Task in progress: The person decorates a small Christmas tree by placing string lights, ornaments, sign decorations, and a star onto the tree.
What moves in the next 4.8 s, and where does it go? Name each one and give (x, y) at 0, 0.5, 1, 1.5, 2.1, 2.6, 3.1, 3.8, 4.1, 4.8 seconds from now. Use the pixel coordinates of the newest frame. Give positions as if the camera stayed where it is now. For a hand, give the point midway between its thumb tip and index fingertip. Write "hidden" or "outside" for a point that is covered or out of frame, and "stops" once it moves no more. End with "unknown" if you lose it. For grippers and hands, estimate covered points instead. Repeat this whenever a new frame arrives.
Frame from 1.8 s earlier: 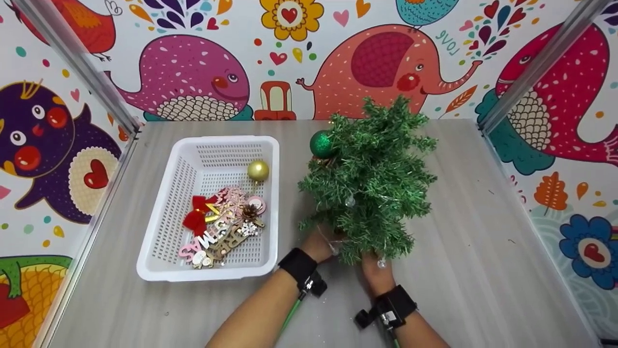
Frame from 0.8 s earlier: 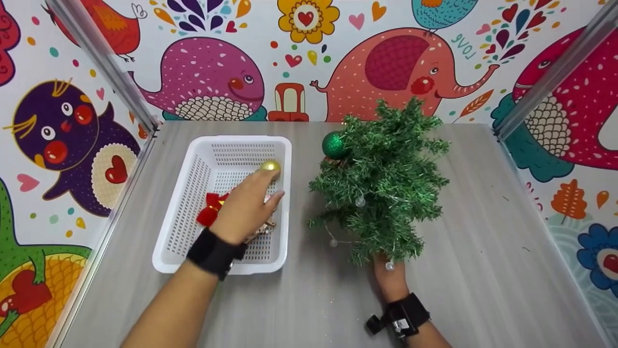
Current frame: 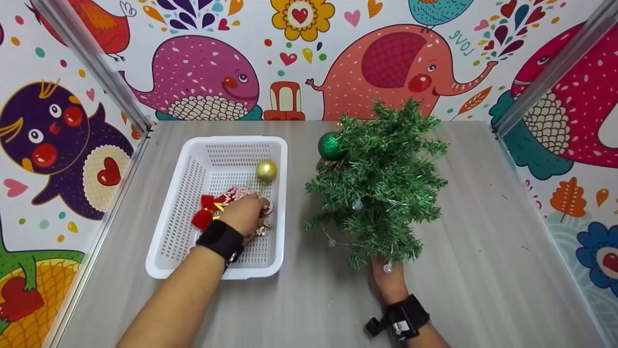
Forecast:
pine cone ornament: hidden (262, 205) (258, 193) (290, 215) (325, 251) (336, 270) (347, 287) (354, 250) hidden hidden
left hand: (266, 219) (264, 213) (267, 195) (301, 218) (335, 253) (347, 274) (349, 275) (352, 238) (353, 229) (354, 237)
right hand: (377, 247) (376, 245) (369, 266) (347, 289) (352, 268) (361, 266) (347, 272) (364, 241) stops

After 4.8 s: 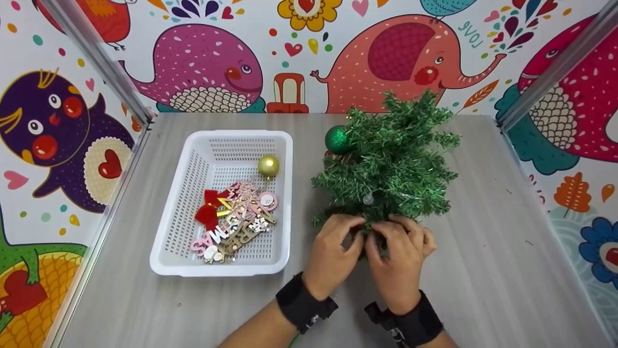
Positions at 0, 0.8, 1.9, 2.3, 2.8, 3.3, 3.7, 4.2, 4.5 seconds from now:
gold ball ornament: (268, 166) (268, 166) (273, 165) (271, 175) (265, 156) (282, 164) (335, 222) (331, 237) (334, 257)
left hand: (363, 231) (347, 226) (277, 167) (274, 181) (272, 159) (301, 162) (350, 217) (347, 233) (352, 255)
right hand: (373, 233) (390, 241) (355, 278) (355, 277) (352, 280) (348, 272) (341, 268) (363, 278) (360, 280)

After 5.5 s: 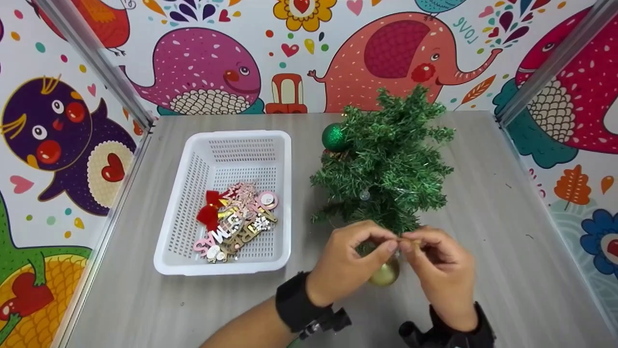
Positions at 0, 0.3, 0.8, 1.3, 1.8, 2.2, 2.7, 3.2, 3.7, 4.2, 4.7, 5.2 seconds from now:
gold ball ornament: (384, 271) (402, 244) hidden hidden hidden (379, 244) stops
pink glitter ornament: (241, 194) (241, 194) (241, 194) (241, 194) (241, 194) (241, 194) (246, 191) (250, 189) (250, 191) (247, 177) (239, 158) (241, 150)
left hand: (397, 249) (410, 217) (401, 203) (397, 214) (394, 217) (358, 212) (254, 149) (250, 189) (253, 198) (249, 182) (241, 159) (242, 152)
right hand: (403, 246) (427, 216) (423, 201) (415, 210) (419, 212) (435, 227) (435, 236) (432, 235) (431, 235) (431, 236) (432, 236) (447, 243)

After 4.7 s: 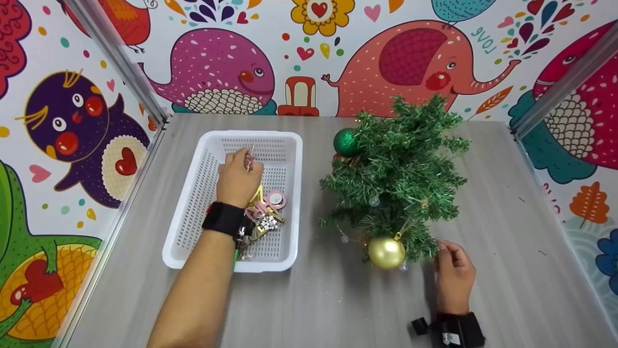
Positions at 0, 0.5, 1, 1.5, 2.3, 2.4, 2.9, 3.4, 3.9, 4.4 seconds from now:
pink glitter ornament: (250, 159) (253, 151) (328, 223) (312, 230) (331, 255) (341, 261) (353, 231) (347, 229) (352, 237) (352, 244)
left hand: (252, 159) (254, 153) (333, 220) (313, 227) (314, 238) (332, 243) (353, 207) (353, 182) (361, 186) (359, 195)
right hand: (440, 247) (456, 255) (350, 273) (361, 275) (343, 249) (339, 249) (367, 211) (369, 198) (373, 199) (370, 207)

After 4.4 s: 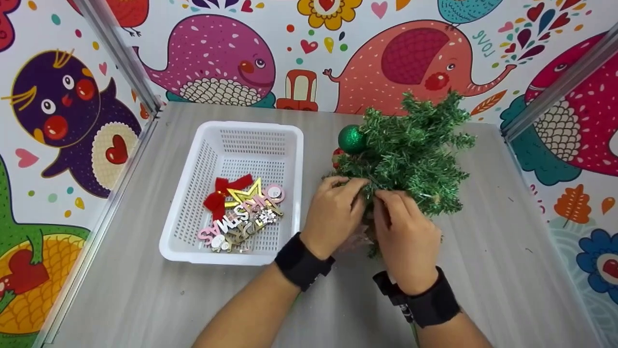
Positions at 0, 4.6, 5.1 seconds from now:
small green Christmas tree: (403, 168) hidden (389, 176)

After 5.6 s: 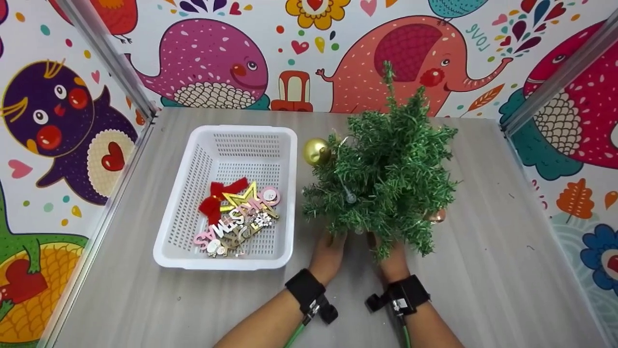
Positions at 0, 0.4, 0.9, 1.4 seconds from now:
left hand: (343, 231) (358, 278) (277, 185) (269, 208)
right hand: (379, 234) (374, 239) (363, 251) (362, 252)

